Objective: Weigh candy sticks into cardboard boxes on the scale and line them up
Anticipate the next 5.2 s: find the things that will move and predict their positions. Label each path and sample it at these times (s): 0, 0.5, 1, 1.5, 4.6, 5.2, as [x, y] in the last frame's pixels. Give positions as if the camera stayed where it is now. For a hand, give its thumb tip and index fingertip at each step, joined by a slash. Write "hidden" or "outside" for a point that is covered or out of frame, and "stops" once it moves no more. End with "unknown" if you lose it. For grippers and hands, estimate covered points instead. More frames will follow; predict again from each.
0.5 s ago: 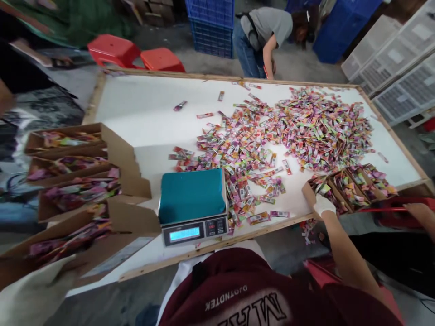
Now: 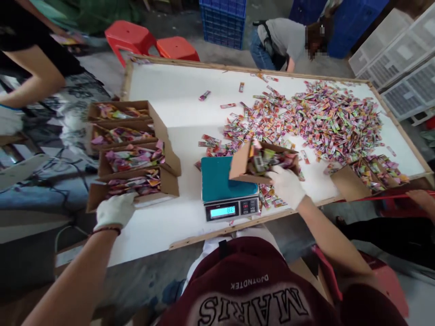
cardboard box of candy sticks: [266, 163] [227, 181] [227, 177] [227, 177] [136, 208] [119, 197]
cardboard box of candy sticks: [355, 181] [355, 181] [355, 181] [355, 181] [255, 164] [232, 179]
right hand: [273, 180]/[267, 177] [247, 180]/[241, 167] [226, 173]/[233, 170] [233, 175]/[234, 165] [264, 181]/[262, 181] [263, 179]/[261, 171]

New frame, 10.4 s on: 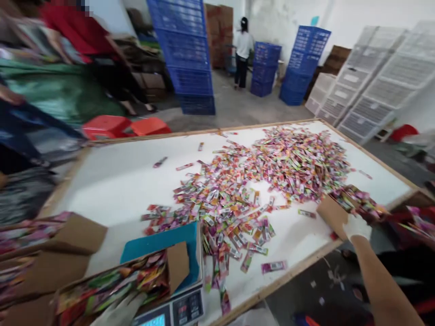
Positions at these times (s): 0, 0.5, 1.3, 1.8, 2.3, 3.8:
cardboard box of candy sticks: hidden hidden outside outside [116, 317] [116, 317]

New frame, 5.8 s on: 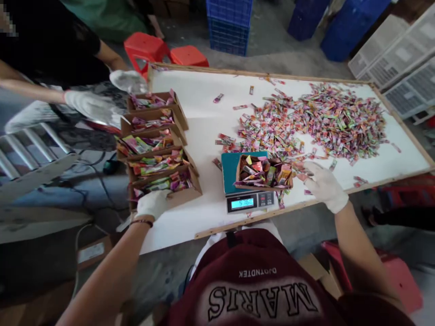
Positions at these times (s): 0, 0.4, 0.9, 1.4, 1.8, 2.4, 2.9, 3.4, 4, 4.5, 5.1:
cardboard box of candy sticks: [163, 186] [167, 176] stops
bunch of candy sticks: hidden [260, 170] [296, 132] hidden hidden hidden hidden hidden hidden hidden hidden
bunch of candy sticks: hidden hidden hidden [256, 177] [291, 149] hidden hidden hidden hidden hidden hidden
left hand: [169, 195]/[171, 194] [187, 196]/[181, 183] [210, 224]/[207, 217] [218, 219]/[215, 212] [211, 224]/[210, 217] [214, 222]/[213, 215] unknown
right hand: [299, 176]/[295, 166] [256, 181]/[254, 164] [306, 145]/[299, 141] [257, 185]/[252, 182] [303, 149]/[299, 146] [266, 179]/[263, 176] [316, 145]/[311, 136] [313, 152]/[311, 140] [323, 147]/[325, 133] [279, 159]/[274, 160] [284, 156]/[281, 144]

